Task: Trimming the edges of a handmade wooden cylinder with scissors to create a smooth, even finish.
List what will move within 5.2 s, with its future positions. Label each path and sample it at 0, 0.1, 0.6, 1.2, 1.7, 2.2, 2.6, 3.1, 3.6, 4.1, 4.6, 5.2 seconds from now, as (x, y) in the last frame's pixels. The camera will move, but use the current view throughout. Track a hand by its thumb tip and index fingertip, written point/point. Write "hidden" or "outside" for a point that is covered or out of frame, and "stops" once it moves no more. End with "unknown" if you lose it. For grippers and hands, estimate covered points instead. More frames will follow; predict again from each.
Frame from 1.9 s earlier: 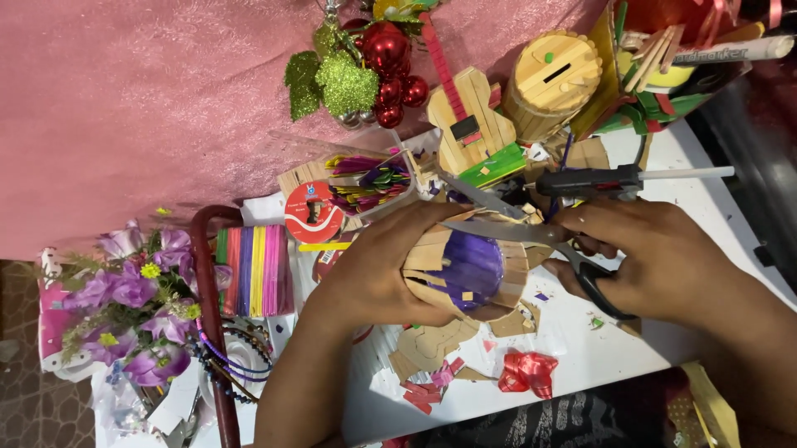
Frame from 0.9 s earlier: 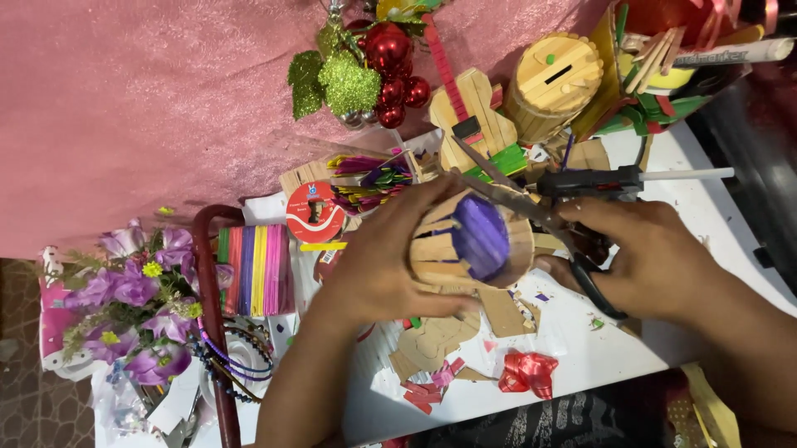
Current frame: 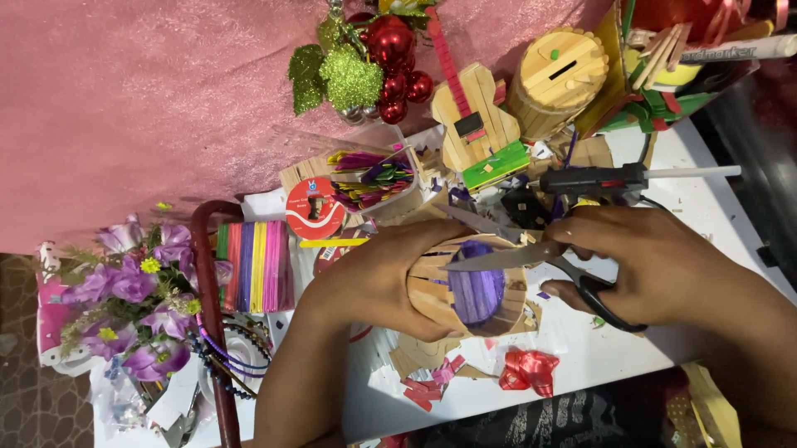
wooden stick cylinder with purple base: (466, 285) (461, 280) (468, 260) (477, 265) (475, 267) (468, 254) (470, 269) (467, 285) (478, 247) (470, 267) (470, 283) (477, 224)
black-handled scissors: (545, 251) (546, 251) (545, 238) (545, 237) (550, 235) (550, 227) (549, 239) (543, 250) (555, 220) (547, 236) (540, 247) (545, 205)
left hand: (448, 331)/(484, 236) (444, 333)/(472, 236) (468, 311)/(469, 207) (476, 305)/(472, 211) (466, 313)/(473, 212) (459, 313)/(454, 193) (469, 333)/(475, 216) (444, 348)/(485, 254) (470, 303)/(462, 191) (455, 324)/(469, 214) (456, 342)/(483, 241) (486, 288)/(458, 173)
right hand: (551, 289)/(546, 239) (554, 286)/(548, 244) (547, 291)/(545, 225) (547, 289)/(545, 223) (552, 281)/(549, 225) (548, 272)/(555, 220) (556, 279)/(551, 227) (549, 289)/(540, 242) (554, 279)/(552, 215) (550, 287)/(549, 223) (542, 308)/(538, 236) (540, 265)/(557, 212)

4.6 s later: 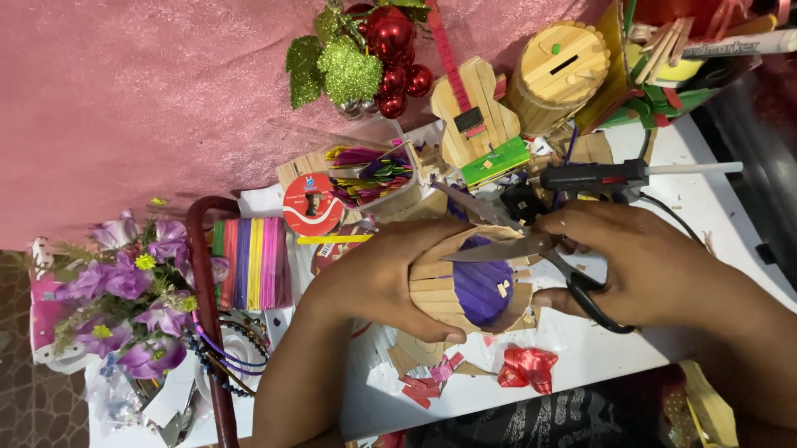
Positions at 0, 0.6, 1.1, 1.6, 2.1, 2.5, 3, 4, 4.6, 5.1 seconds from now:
wooden stick cylinder with purple base: (471, 280) (478, 220) (473, 252) (470, 269) (477, 223) (478, 249) (467, 269) (473, 254) (470, 266) (474, 260)
black-handled scissors: (540, 244) (546, 201) (549, 224) (547, 236) (548, 203) (551, 221) (545, 237) stops
left hand: (456, 339)/(484, 237) (487, 285)/(459, 169) (468, 302)/(473, 200) (464, 318)/(478, 214) (477, 284)/(455, 168) (469, 297)/(471, 196) (456, 321)/(480, 224) (465, 307)/(476, 208) (463, 324)/(479, 222) (467, 331)/(487, 219)
right hand: (542, 305)/(539, 232) (541, 262)/(558, 209) (555, 269)/(554, 215) (552, 287)/(549, 223) (542, 264)/(557, 209) (550, 268)/(556, 217) (547, 284)/(544, 232) (543, 285)/(542, 225) (553, 280)/(550, 227) (546, 282)/(539, 230)

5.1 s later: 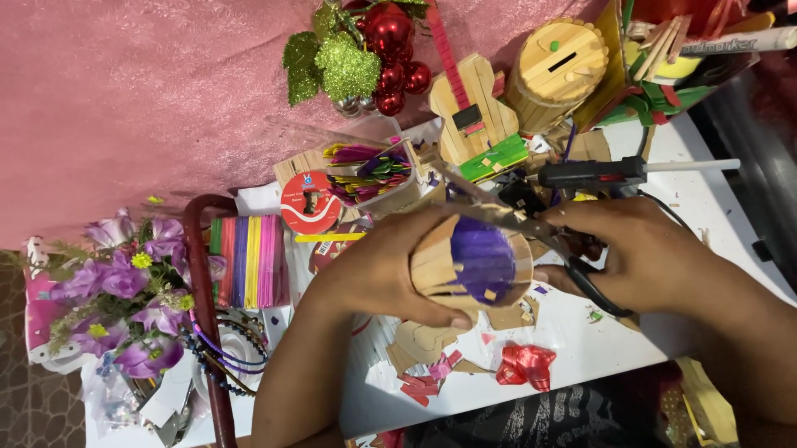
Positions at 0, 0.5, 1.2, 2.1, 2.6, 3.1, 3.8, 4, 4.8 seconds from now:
wooden stick cylinder with purple base: (471, 258) (472, 254) (473, 263) (470, 264) (466, 280) (460, 221) (472, 246) (474, 251) (472, 274)
black-handled scissors: (543, 230) (541, 226) (543, 230) (542, 233) (539, 246) (543, 203) (550, 224) (548, 224) (541, 241)
left hand: (464, 329)/(484, 217) (468, 310)/(473, 204) (466, 329)/(482, 222) (462, 328)/(483, 221) (445, 343)/(497, 253) (462, 311)/(444, 170) (459, 297)/(462, 191) (463, 299)/(466, 199) (462, 330)/(482, 238)
right hand: (543, 280)/(536, 228) (543, 276)/(543, 218) (548, 281)/(540, 224) (543, 296)/(536, 223) (544, 304)/(527, 236) (542, 260)/(545, 208) (551, 265)/(550, 217) (545, 273)/(546, 217) (544, 297)/(538, 231)

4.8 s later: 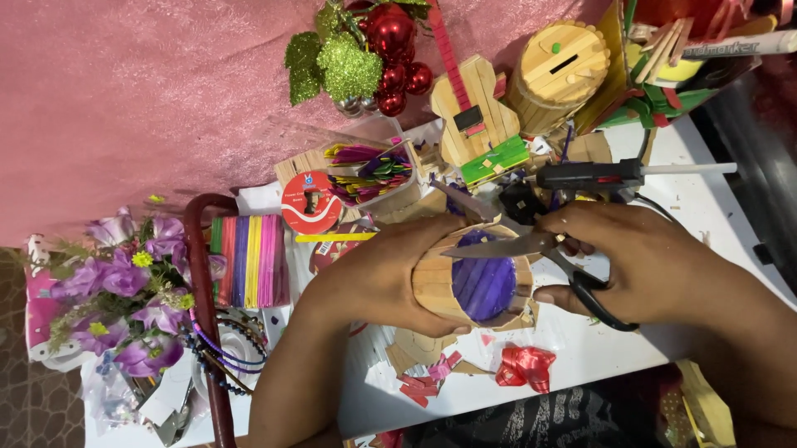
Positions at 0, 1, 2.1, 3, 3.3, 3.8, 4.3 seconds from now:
wooden stick cylinder with purple base: (472, 275) (463, 269) (462, 286) (471, 249) (470, 275) (466, 284) (461, 285)
black-handled scissors: (542, 243) (543, 235) (539, 249) (546, 222) (539, 240) (537, 250) (530, 252)
left hand: (462, 331)/(482, 239) (448, 338)/(474, 223) (433, 341)/(486, 240) (471, 318)/(469, 193) (459, 334)/(479, 226) (448, 348)/(490, 254) (437, 344)/(471, 274)
right hand: (544, 299)/(539, 233) (545, 284)/(545, 231) (545, 288)/(538, 247) (545, 268)/(548, 213) (545, 288)/(538, 226) (539, 305)/(529, 245) (536, 310)/(524, 247)

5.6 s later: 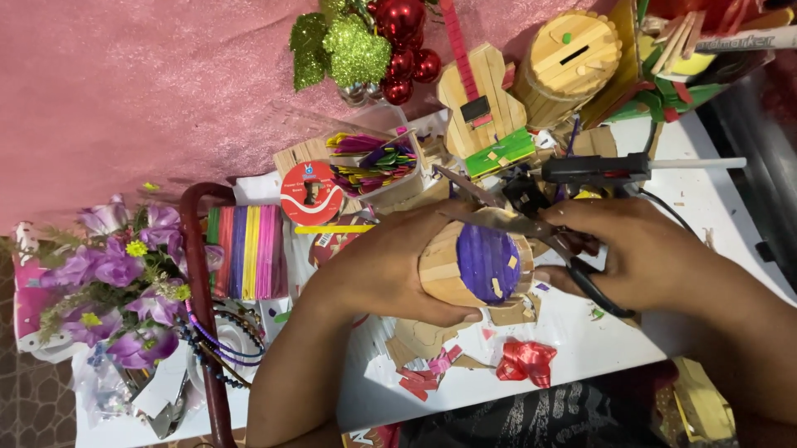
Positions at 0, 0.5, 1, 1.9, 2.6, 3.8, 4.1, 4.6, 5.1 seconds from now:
wooden stick cylinder with purple base: (476, 259) (479, 270) (470, 286) (466, 277) (468, 255) (469, 283) (470, 225) (473, 252) (469, 259)
black-handled scissors: (539, 230) (540, 235) (536, 247) (537, 247) (540, 230) (535, 246) (539, 206) (544, 226) (541, 230)
left hand: (468, 320)/(487, 223) (471, 333)/(499, 233) (445, 351)/(502, 266) (430, 334)/(490, 258) (471, 324)/(490, 210) (448, 353)/(489, 270) (460, 280)/(469, 171) (470, 323)/(486, 213) (460, 329)/(486, 222)
right hand: (544, 279)/(536, 232) (546, 283)/(537, 233) (538, 289)/(535, 253) (540, 303)/(527, 247) (535, 285)/(529, 231) (534, 297)/(529, 250) (536, 266)/(542, 211) (543, 274)/(540, 223) (539, 279)/(537, 235)

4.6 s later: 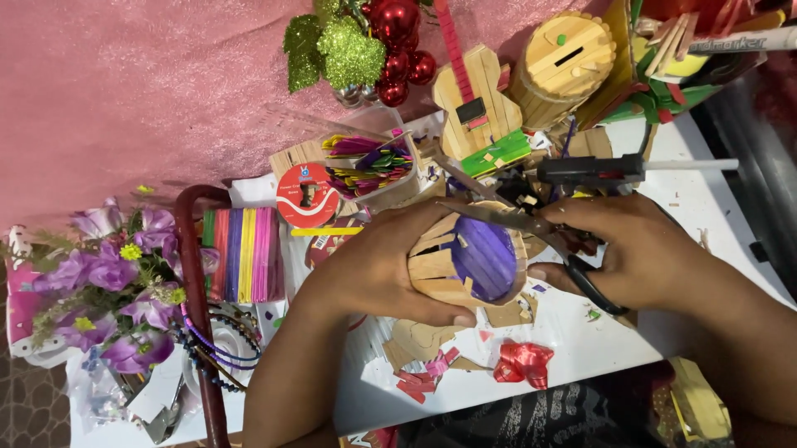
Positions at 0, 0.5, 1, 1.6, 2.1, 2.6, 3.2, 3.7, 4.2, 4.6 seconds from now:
wooden stick cylinder with purple base: (468, 254) (465, 261) (466, 267) (463, 227) (467, 250) (464, 256) (468, 268) (470, 283) (470, 260) (461, 276)
black-handled scissors: (539, 227) (537, 231) (535, 232) (537, 205) (539, 224) (540, 228) (532, 238) (533, 245) (538, 228) (535, 243)
left hand: (465, 325)/(481, 215) (455, 332)/(481, 224) (451, 335)/(491, 242) (457, 290)/(461, 175) (465, 318)/(469, 200) (459, 324)/(472, 205) (453, 330)/(491, 252) (438, 339)/(497, 260) (466, 331)/(481, 217) (441, 342)/(490, 242)
right hand: (538, 275)/(535, 224) (534, 280)/(533, 236) (533, 291)/(526, 237) (532, 268)/(531, 209) (537, 277)/(529, 219) (535, 283)/(533, 229) (539, 302)/(521, 241) (537, 299)/(524, 251) (537, 285)/(525, 223) (534, 301)/(520, 238)

